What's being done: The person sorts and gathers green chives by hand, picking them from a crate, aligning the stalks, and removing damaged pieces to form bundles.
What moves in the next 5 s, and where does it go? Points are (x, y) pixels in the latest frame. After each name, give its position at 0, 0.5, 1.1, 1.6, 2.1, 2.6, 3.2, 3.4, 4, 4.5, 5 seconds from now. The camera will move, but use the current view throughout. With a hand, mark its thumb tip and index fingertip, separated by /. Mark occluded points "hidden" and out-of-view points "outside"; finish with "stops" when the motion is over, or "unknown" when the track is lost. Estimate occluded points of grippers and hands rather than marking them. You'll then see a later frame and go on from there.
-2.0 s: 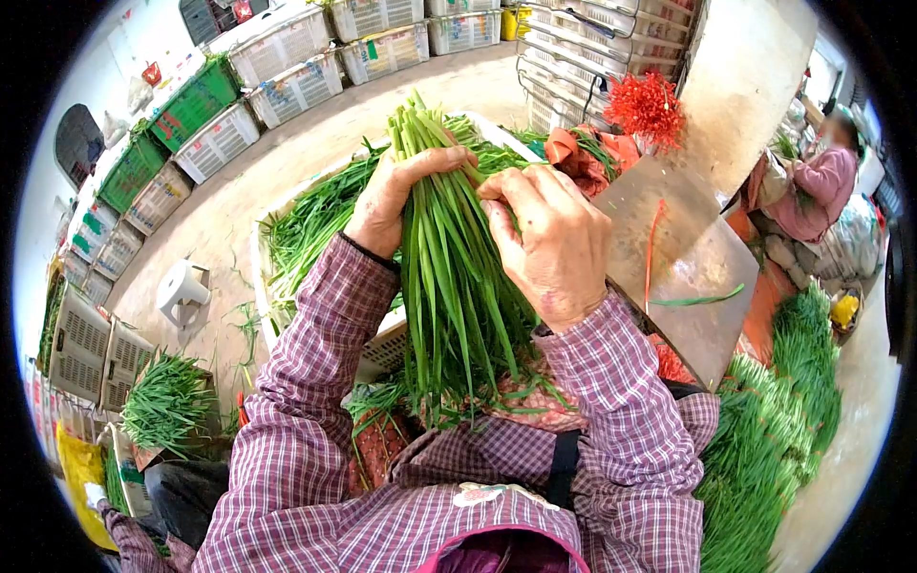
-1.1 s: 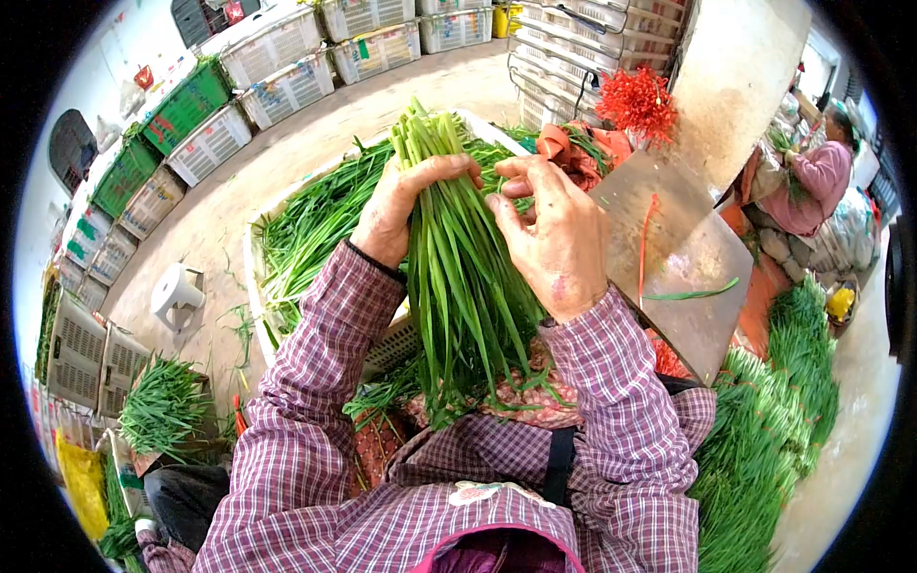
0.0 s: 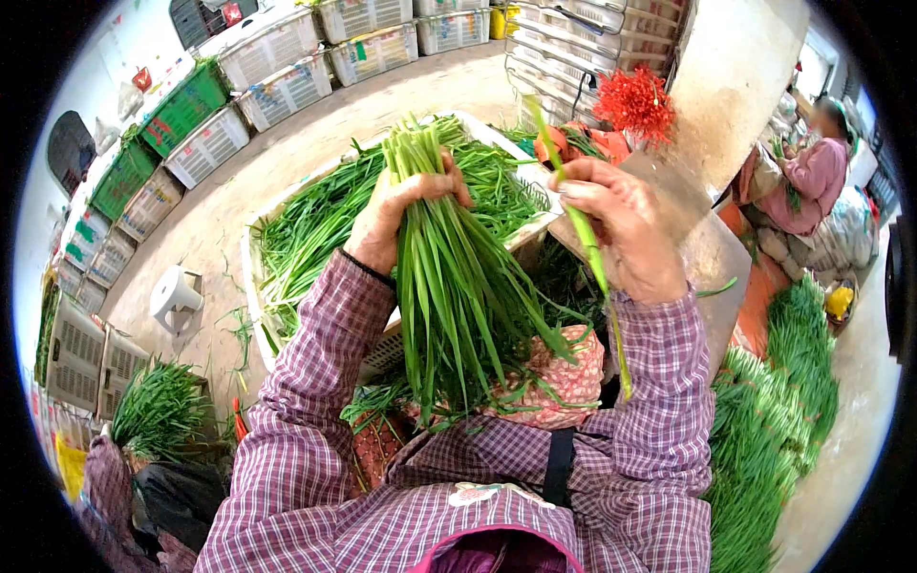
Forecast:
bunch of green chives: (449, 269) (385, 115) (423, 298) (424, 306) (433, 326) (433, 323) (428, 330) (429, 331) (427, 329) (424, 328) (430, 334)
yellowed chive leaf: (587, 241) (602, 293) (589, 300) stops
left hand: (442, 181)/(448, 164) (238, 5)/outside (533, 368)/(542, 355) (547, 386)/(546, 373) (558, 413)/(567, 398) (582, 434)/(602, 407) (572, 429)/(598, 403) (576, 429)/(599, 406) unknown
right hand: (565, 184)/(547, 184) (635, 237)/(635, 221) (623, 310)/(610, 292) (579, 366)/(560, 338) (498, 330)/(486, 309) (457, 354)/(432, 345) (451, 321)/(449, 292) (449, 327)/(441, 319) (452, 332)/(456, 315) (444, 327)/(451, 313) (444, 324)/(455, 318)

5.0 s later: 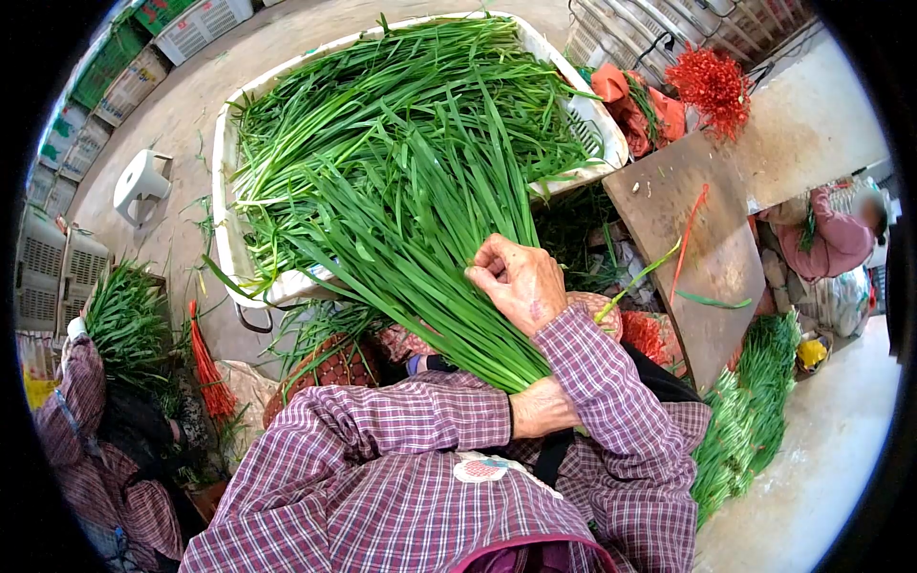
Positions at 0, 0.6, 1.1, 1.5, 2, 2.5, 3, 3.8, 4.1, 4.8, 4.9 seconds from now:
bunch of green chives: (437, 268) (445, 264) (460, 275) (695, 184) (857, 287) (870, 298) (821, 321) (839, 331) (805, 273) (811, 275) (768, 271)
yellowed chive leaf: (638, 281) (638, 281) (638, 281) (638, 281) (638, 281) (638, 281) (648, 262) hidden hidden hidden hidden
red tie strip: (685, 239) (685, 239) (685, 239) (685, 239) (685, 239) (685, 239) (685, 239) (692, 218) (703, 223) (724, 231) (716, 241)
left hand: (572, 415)/(610, 401) (575, 409)/(614, 395) (587, 415)/(609, 402) (773, 271)/(799, 229) unknown
right hand: (474, 273)/(487, 267) (504, 284)/(511, 277) (577, 353)/(578, 347) (700, 462)/(691, 423) unknown

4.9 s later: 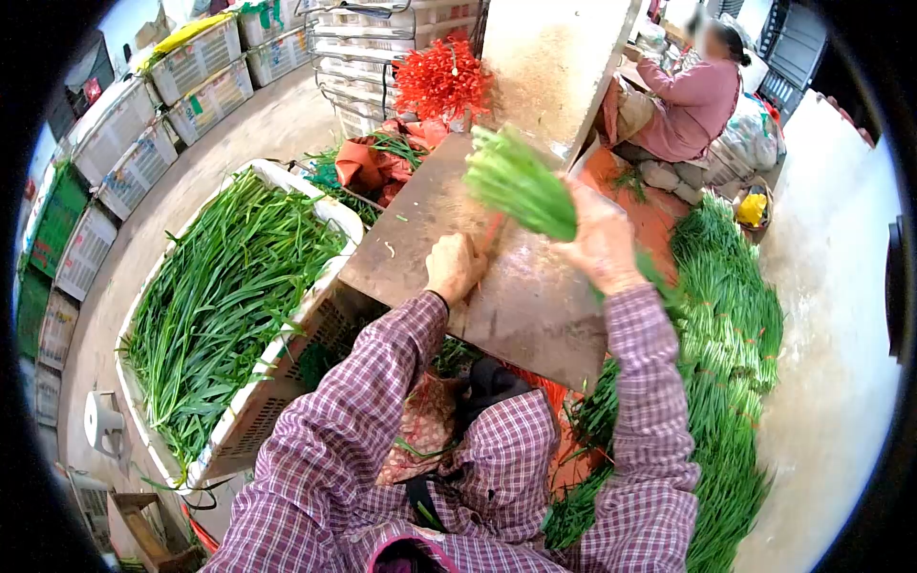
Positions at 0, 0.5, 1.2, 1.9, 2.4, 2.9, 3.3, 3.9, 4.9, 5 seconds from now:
bunch of green chives: (566, 215) (522, 250) (509, 252) (542, 255) stops
bunch of green chives: hidden hidden hidden hidden hidden (130, 382) (136, 377) (88, 407) (101, 393) (112, 378)
red tie strip: (491, 233) (479, 273) (465, 196) hidden hidden hidden hidden hidden hidden hidden
left hand: (479, 256)/(468, 257) (473, 275)/(465, 273) (452, 204)/(430, 182) (163, 457)/(147, 456) (153, 459)/(141, 455) (154, 457)/(141, 454) (158, 459)/(141, 452) (158, 457)/(142, 455) (129, 369)/(110, 334) (149, 350)/(119, 321)
right hand: (553, 242)/(562, 172) (479, 257)/(482, 200) (482, 288)/(491, 218) (182, 362)/(148, 308) (163, 445)/(133, 399) (170, 428)/(141, 396) (158, 414)/(158, 408) (107, 395)/(99, 374) (131, 405)/(85, 343) (121, 392)/(88, 340)

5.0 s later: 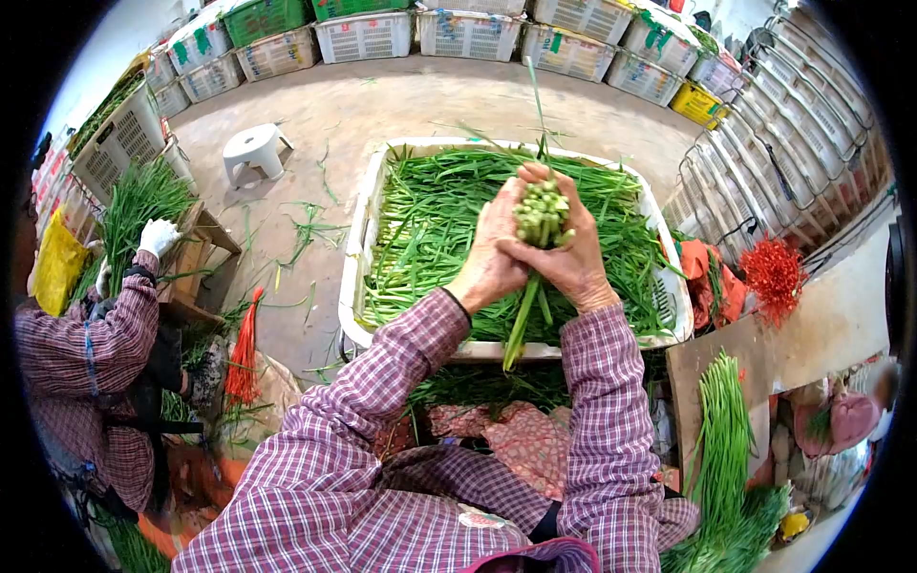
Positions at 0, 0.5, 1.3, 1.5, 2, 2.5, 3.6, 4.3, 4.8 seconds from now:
bunch of green chives: (542, 241) (658, 195) (650, 388) (641, 432) (586, 414) (598, 404) (648, 406) (564, 352) (580, 381)
left hand: (546, 245)/(529, 179) (539, 304)/(531, 209) (745, 260)/(743, 227) (618, 398)/(627, 376) (520, 367)/(534, 371) (527, 404)/(536, 401) (507, 386)/(530, 391) (403, 373)/(451, 358) (430, 399)/(464, 367)
right hand: (499, 244)/(532, 166) (723, 149)/(744, 127) (840, 374)/(829, 332) (774, 353)/(756, 319) (608, 402)/(600, 383) (531, 428)/(592, 401) (535, 451)/(555, 423) (681, 366)/(663, 368) (625, 375)/(634, 360)

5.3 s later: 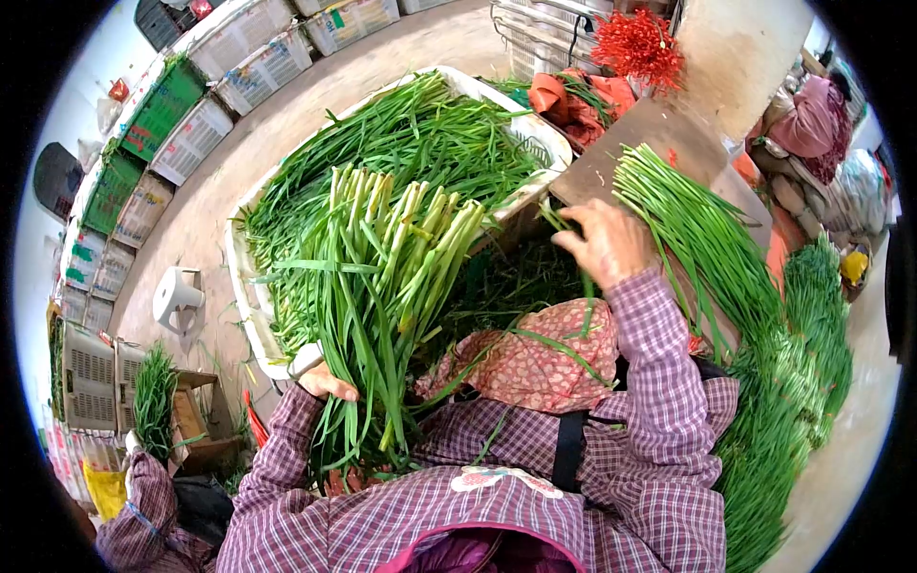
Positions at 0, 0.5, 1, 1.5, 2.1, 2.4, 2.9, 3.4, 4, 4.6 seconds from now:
bunch of green chives: (380, 301) (391, 305) (397, 311) (412, 318) (424, 328) (427, 329) (433, 331) (428, 334) (409, 307) (378, 281)
left hand: (351, 402)/(370, 354) (363, 408)/(382, 357) (373, 412)/(389, 370) (388, 415)/(396, 360) (396, 422)/(405, 376) (399, 422)/(407, 380) (403, 426)/(410, 380) (402, 423)/(414, 380) (372, 401)/(384, 338) (337, 323)/(340, 269)
right hand: (569, 238)/(572, 219) (509, 214)/(515, 212) (466, 263)/(477, 249) (488, 243)/(509, 216) (562, 208)/(561, 198) (521, 238)/(533, 209) (519, 220)/(524, 220) (520, 224)/(520, 221) (493, 247)/(499, 231) (540, 251)/(559, 214)

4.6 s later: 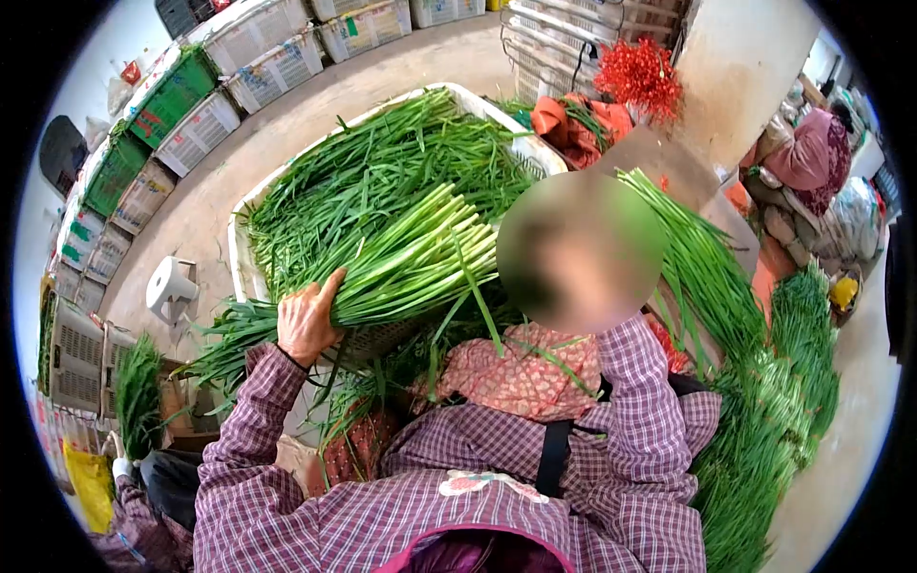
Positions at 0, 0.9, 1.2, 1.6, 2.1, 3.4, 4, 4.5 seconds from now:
bunch of green chives: (375, 284) (382, 286) (384, 287) (382, 292) (384, 293) (392, 296) (406, 310) (407, 309)
left hand: (333, 321)/(340, 269) (326, 319)/(341, 268) (322, 318)/(342, 269) (323, 313)/(345, 270) (323, 314)/(345, 271) (326, 319)/(348, 273) (336, 327)/(357, 283) (348, 364)/(347, 304)
right hand: (532, 263)/(552, 231) (588, 291)/(586, 282) (483, 244)/(495, 237) (462, 259)/(481, 255) (449, 274)/(465, 267) (545, 244)/(552, 239) (480, 242)/(491, 230) (576, 232)/(572, 235)

